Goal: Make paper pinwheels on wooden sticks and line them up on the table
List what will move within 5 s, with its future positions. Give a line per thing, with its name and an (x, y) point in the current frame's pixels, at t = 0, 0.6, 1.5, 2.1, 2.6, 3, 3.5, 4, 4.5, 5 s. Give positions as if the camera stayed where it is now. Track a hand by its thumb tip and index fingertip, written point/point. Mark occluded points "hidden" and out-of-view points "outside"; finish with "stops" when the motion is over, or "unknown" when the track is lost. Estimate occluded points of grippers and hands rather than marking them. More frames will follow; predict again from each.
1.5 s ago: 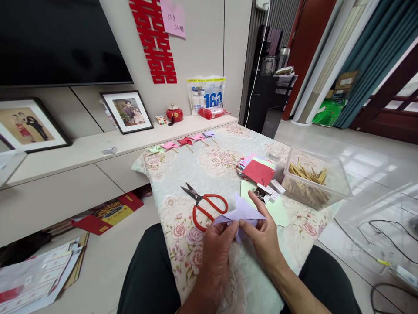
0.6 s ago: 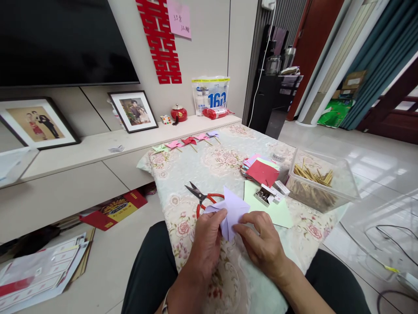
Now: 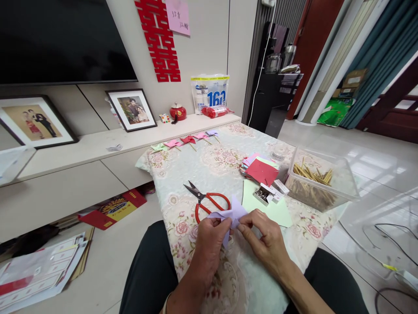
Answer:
lavender paper pinwheel sheet: (232, 215) (233, 217) (234, 217) (239, 222) (240, 224) (241, 223) (243, 214) (241, 216) (238, 216) (228, 210)
left hand: (234, 219)/(233, 223) (236, 222)/(236, 226) (237, 221)/(236, 226) (236, 223)/(235, 225) (234, 227)/(238, 227) (235, 226)/(237, 225) (248, 225)/(245, 216) (246, 221)/(240, 219) (241, 219)/(235, 216) (229, 210)/(228, 209)
right hand: (240, 224)/(239, 230) (239, 225)/(242, 233) (239, 226)/(242, 232) (249, 213)/(250, 195) (237, 228)/(240, 198) (239, 226)/(242, 198) (245, 216)/(252, 194) (242, 216)/(249, 195) (240, 219)/(244, 199) (252, 214)/(250, 199)

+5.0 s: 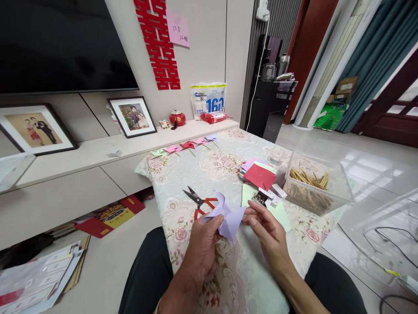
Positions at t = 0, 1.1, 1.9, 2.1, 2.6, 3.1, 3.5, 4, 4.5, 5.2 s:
lavender paper pinwheel sheet: (227, 215) (228, 220) (231, 222) (231, 222) (232, 221) (232, 221) (230, 221) (231, 223) (236, 227) (237, 228)
left hand: (227, 215)/(226, 214) (231, 222)/(227, 225) (231, 227)/(231, 224) (232, 226)/(231, 223) (234, 226)/(233, 222) (236, 227)/(234, 222) (233, 226)/(231, 223) (231, 228)/(230, 225) (234, 237)/(234, 234) (236, 236)/(236, 232)
right hand: (250, 219)/(248, 204) (243, 232)/(236, 235) (238, 227)/(240, 234) (239, 226)/(241, 234) (239, 226)/(242, 235) (241, 227)/(242, 235) (238, 226)/(239, 233) (245, 217)/(242, 203) (235, 233)/(233, 206) (239, 234)/(233, 208)

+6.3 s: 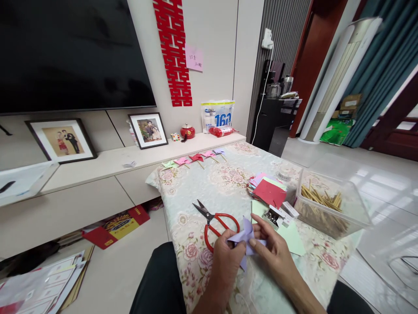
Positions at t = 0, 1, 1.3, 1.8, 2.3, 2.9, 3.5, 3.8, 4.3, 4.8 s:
lavender paper pinwheel sheet: (246, 238) (235, 207) (235, 208) (238, 211) (238, 211) (242, 212) (243, 211) (250, 205) (234, 208) (230, 207)
left hand: (245, 243)/(243, 240) (236, 208)/(233, 209) (236, 209)/(233, 210) (238, 211)/(235, 211) (238, 211)/(235, 211) (232, 210)/(233, 210) (235, 209)/(236, 207) (240, 215)/(242, 218) (236, 209)/(238, 209) (231, 208)/(229, 205)
right hand: (252, 237)/(251, 215) (250, 198)/(248, 189) (250, 200)/(249, 190) (256, 202)/(252, 192) (250, 205)/(249, 194) (248, 210)/(251, 194) (251, 208)/(255, 191) (259, 207)/(264, 190) (243, 222)/(242, 198) (251, 213)/(242, 214)

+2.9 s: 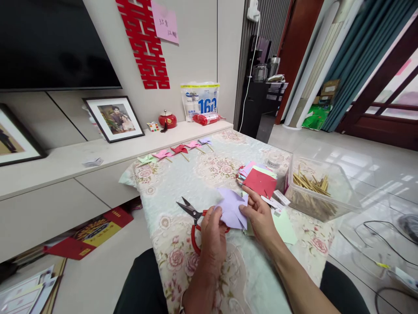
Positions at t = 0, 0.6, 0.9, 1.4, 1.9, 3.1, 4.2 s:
lavender paper pinwheel sheet: (233, 208) (234, 207) (241, 200) (223, 206) (219, 204) (221, 205) (235, 209)
left hand: (221, 207)/(222, 207) (225, 207)/(226, 203) (230, 213)/(233, 215) (226, 207)/(227, 206) (220, 205)/(218, 202) (221, 207)/(220, 206) unknown
right hand: (239, 205)/(241, 186) (242, 203)/(246, 183) (251, 201)/(256, 182) (234, 222)/(232, 194) (242, 209)/(232, 211) (236, 217)/(226, 219) (245, 204)/(246, 188)

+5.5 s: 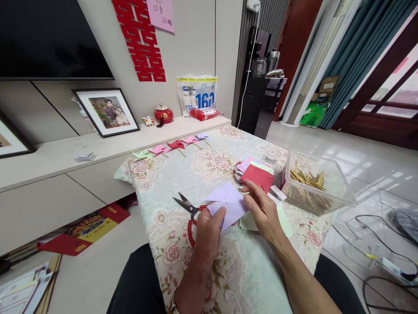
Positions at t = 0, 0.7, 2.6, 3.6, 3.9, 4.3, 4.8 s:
lavender paper pinwheel sheet: (227, 203) (226, 197) (224, 202) (226, 203) (225, 204) (227, 214) (231, 216)
left hand: (228, 206)/(227, 203) (232, 206)/(226, 197) (225, 208)/(223, 203) (228, 210)/(227, 204) (226, 210)/(224, 204) (227, 222)/(229, 205) (226, 223)/(230, 204)
right hand: (245, 196)/(244, 181) (235, 200)/(238, 187) (229, 214)/(234, 218) (231, 211)/(238, 216) (230, 210)/(237, 216) (246, 200)/(241, 181) (234, 224)/(230, 187)

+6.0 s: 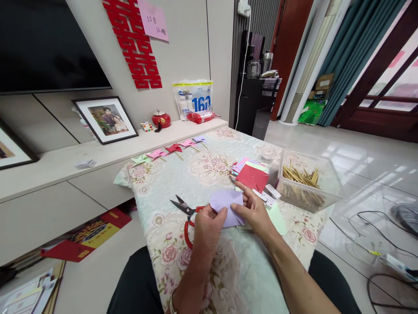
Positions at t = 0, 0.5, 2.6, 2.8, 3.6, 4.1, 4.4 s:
lavender paper pinwheel sheet: (227, 208) (215, 208) (221, 208) (221, 207) (225, 222) (227, 222) (232, 212)
left hand: (228, 208)/(228, 203) (218, 205)/(217, 203) unknown
right hand: (231, 204)/(234, 182) (227, 211)/(222, 209) (227, 216)/(231, 223) (227, 217)/(229, 224) (224, 225)/(219, 194) (230, 223)/(222, 194) (232, 214)/(229, 189)

